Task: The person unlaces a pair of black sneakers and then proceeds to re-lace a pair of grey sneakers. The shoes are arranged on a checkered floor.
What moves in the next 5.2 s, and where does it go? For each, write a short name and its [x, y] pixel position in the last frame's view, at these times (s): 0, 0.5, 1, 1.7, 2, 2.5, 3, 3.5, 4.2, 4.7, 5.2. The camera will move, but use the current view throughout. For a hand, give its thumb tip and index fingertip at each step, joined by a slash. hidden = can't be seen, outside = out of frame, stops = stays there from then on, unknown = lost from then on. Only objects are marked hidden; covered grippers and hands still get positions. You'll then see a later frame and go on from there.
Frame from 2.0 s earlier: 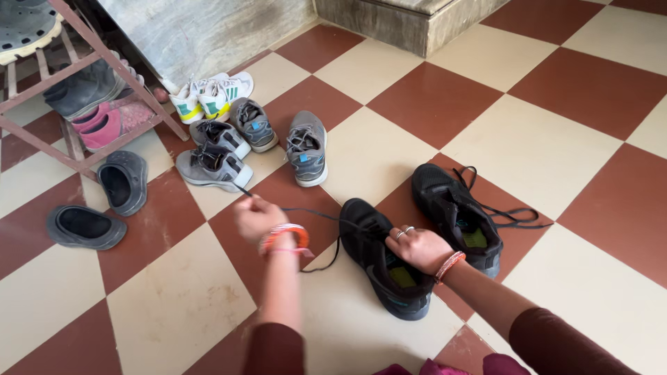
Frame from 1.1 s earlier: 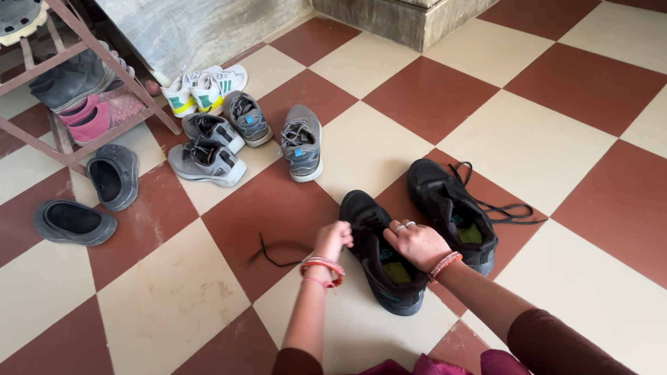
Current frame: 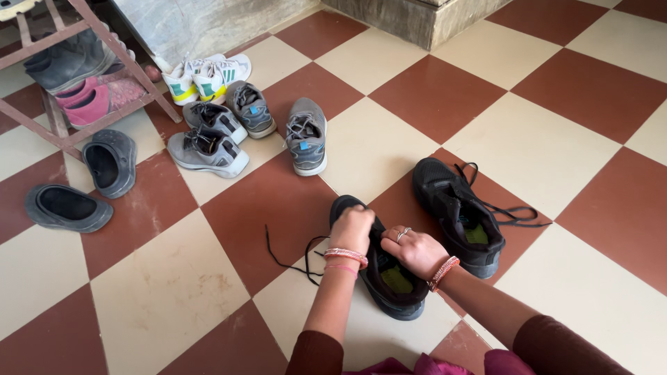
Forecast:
black sneaker: [378, 260] [365, 275] [366, 274] [367, 275] [370, 275] [383, 260] [373, 258] [377, 262] [368, 248] [387, 241] [398, 237]
black shoelace: [307, 258] [300, 258] [324, 287] [332, 292] [332, 296] [323, 263] [318, 232] [318, 232] [315, 236] [339, 235] [348, 244]
left hand: [360, 224]/[367, 222] [366, 233]/[356, 233] [345, 204]/[341, 223] [349, 245]/[350, 243] [331, 212]/[334, 212] [317, 228]/[304, 214] [355, 250]/[343, 226] [366, 237]/[361, 238] [359, 214]/[355, 232] [337, 230]/[333, 249] [348, 268]/[342, 279]
right hand: [398, 250]/[388, 243] [383, 259]/[374, 252] [381, 260]/[375, 255] [383, 265]/[380, 261] [387, 264]/[382, 258] [410, 255]/[402, 246] [393, 242]/[395, 230] [384, 246]/[389, 235] [375, 252]/[377, 239] [389, 242]/[392, 226] [400, 236]/[402, 219]

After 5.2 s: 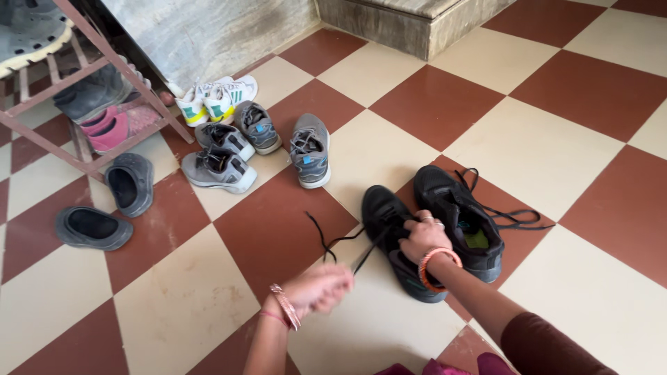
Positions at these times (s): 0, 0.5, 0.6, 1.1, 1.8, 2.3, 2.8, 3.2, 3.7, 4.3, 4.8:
black sneaker: [400, 244] [405, 240] [407, 239] [401, 239] [399, 240] [395, 240] [386, 241] [387, 245] [398, 242] stops
black shoelace: [349, 250] [332, 251] [332, 250] [333, 263] [333, 261] [337, 249] [355, 257] [350, 261] [345, 244] [338, 249] [346, 250]
left hand: [349, 274]/[344, 285] [314, 242]/[312, 261] [314, 256]/[313, 276] [398, 212]/[396, 210] [393, 209]/[387, 213] [398, 202]/[388, 216] [376, 210]/[368, 223] [369, 216]/[362, 235] [323, 213]/[323, 228] [394, 215]/[394, 218] [323, 183]/[320, 188]
right hand: [402, 243]/[405, 225] [408, 237]/[410, 222] [411, 237]/[414, 220] [406, 243]/[401, 235] [402, 244]/[405, 235] [399, 245]/[401, 238] [394, 249]/[397, 243] [396, 251]/[397, 246] [403, 246]/[405, 241] [404, 251]/[409, 245] [405, 251]/[408, 246]

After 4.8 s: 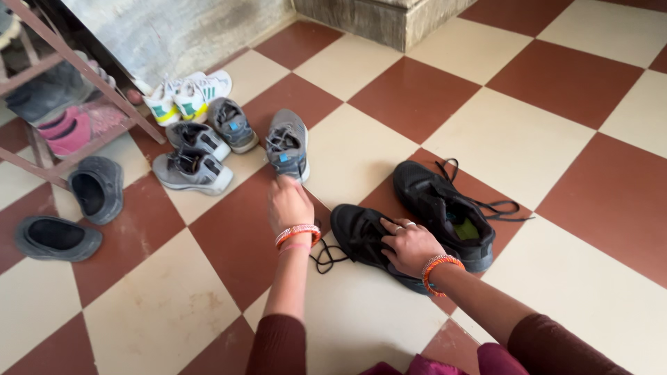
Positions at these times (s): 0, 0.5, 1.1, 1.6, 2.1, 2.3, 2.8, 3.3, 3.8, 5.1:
black shoelace: [326, 254] [308, 240] [322, 231] [321, 232] [325, 233] [336, 249] [333, 250] [324, 227] [335, 239] [354, 273]
left hand: [299, 187]/[296, 192] [349, 229]/[349, 226] [367, 240]/[361, 253] [352, 230]/[362, 234] [340, 235]/[344, 254] [347, 259]/[353, 276] [296, 284]/[292, 299] [368, 230]/[366, 230] [320, 287]/[310, 290] [345, 200]/[356, 201]
right hand: [386, 252]/[389, 246] [384, 257]/[389, 246] [381, 255]/[381, 247] [382, 250]/[386, 245] [388, 243]/[391, 239] [389, 238]/[395, 236] [389, 238]/[394, 235] [386, 240]/[389, 235] [389, 236]/[393, 234] [393, 245]/[396, 239]

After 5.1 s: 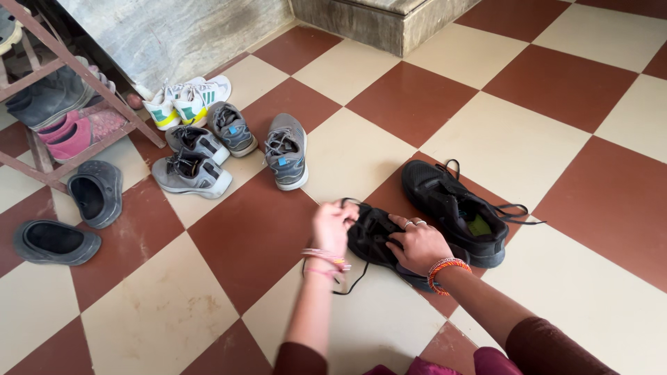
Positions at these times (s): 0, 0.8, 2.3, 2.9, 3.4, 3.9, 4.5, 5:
black shoelace: [352, 273] [317, 273] [375, 288] [351, 249] [375, 273] [348, 193] [369, 262] [378, 264]
left hand: [344, 201]/[354, 202] [370, 229]/[368, 234] [378, 196]/[374, 213] [337, 221]/[316, 203] [372, 218]/[364, 225] [328, 179]/[331, 182] [363, 240]/[344, 220] [373, 220]/[381, 224]

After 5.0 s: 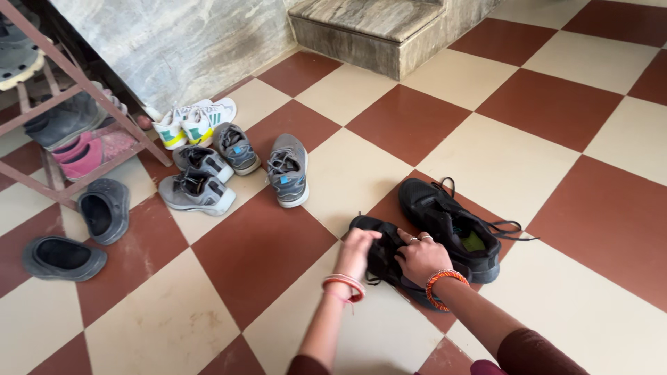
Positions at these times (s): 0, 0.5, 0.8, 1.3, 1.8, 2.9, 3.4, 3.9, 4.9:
black sneaker: [396, 260] [393, 262] [388, 266] [377, 265] [364, 246] [406, 202] [410, 185] [410, 171] [368, 156]
black sneaker: [449, 227] [449, 227] [449, 227] [441, 219] [424, 231] [434, 222] [436, 193] [438, 176] [413, 147]
black shoelace: [372, 277] [240, 231] [315, 269] [321, 289] [321, 289] hidden hidden hidden hidden
black shoelace: [503, 228] [503, 228] [503, 228] [503, 228] [503, 228] [464, 205] [469, 187] [480, 175] [445, 189]
left hand: [369, 235]/[376, 239] [209, 180]/[212, 194] [342, 231]/[333, 238] [386, 267]/[370, 263] [365, 222]/[356, 219] [449, 250]/[406, 218] [456, 246]/[411, 211] [450, 233]/[422, 189] [304, 196]/[288, 168]
right hand: [398, 259]/[401, 256] [396, 257]/[400, 255] [389, 263]/[396, 252] [437, 249]/[459, 213] [394, 245]/[407, 207] [462, 189]/[474, 183] [489, 218]/[477, 206] [466, 191]/[476, 181] [406, 199]/[397, 185]

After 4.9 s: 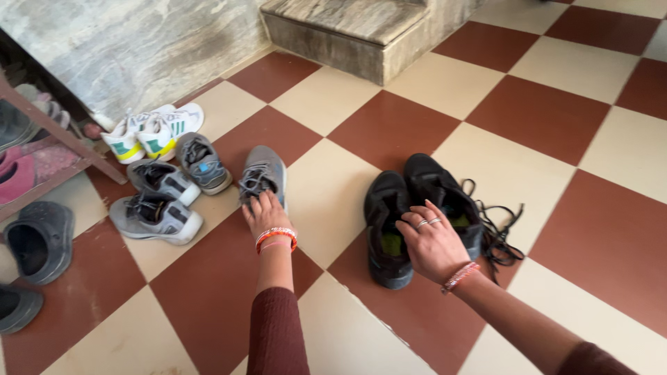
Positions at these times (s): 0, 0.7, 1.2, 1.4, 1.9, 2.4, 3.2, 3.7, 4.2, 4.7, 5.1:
black sneaker: [388, 229] [308, 257] stops
black sneaker: [443, 203] [363, 221] stops
grey sneaker with blue heel tab: [263, 185] [318, 253] [303, 266] [304, 230] [308, 192] [315, 188] [362, 200] [355, 212] [350, 153] [317, 215] [292, 258]
grey sneaker with blue heel tab: [203, 162] [203, 162] [203, 162] [203, 162] [214, 174] [263, 196] [318, 184] [308, 187] [309, 134] [277, 197] [254, 244]
white sneaker with green stripes: [169, 129] [169, 129] [169, 129] [169, 129] [169, 129] [169, 129] [238, 152] [227, 178] [226, 154] [192, 232] [143, 242]
white sneaker with green stripes: [130, 136] [130, 136] [130, 136] [130, 136] [130, 136] [130, 136] [181, 142] [159, 168] [159, 164] [118, 244] [37, 283]
light grey sneaker with black laces: [164, 180] [164, 180] [164, 180] [164, 180] [164, 180] [164, 180] [164, 180] [164, 180] [164, 180] [262, 321] [197, 367]
light grey sneaker with black laces: [155, 219] [155, 219] [155, 219] [155, 219] [155, 219] [155, 219] [155, 219] [155, 219] [155, 219] outside outside
left hand: [286, 224]/[266, 192] [281, 209]/[276, 212] [248, 215]/[227, 194] [240, 218]/[214, 194] [226, 206]/[218, 186] [246, 202]/[243, 197] [227, 228]/[195, 187] [206, 228]/[170, 207] [221, 195]/[178, 204] [188, 275]/[154, 275] [187, 282]/[143, 261]
right hand: [410, 238]/[399, 221] [351, 232]/[343, 216] [326, 313]/[326, 290] [321, 270]/[314, 247] [303, 239]/[292, 196] [285, 247]/[269, 197] [304, 254]/[318, 220] [293, 258]/[311, 221] [272, 202]/[295, 164] [246, 277]/[267, 237] [253, 328]/[248, 283]

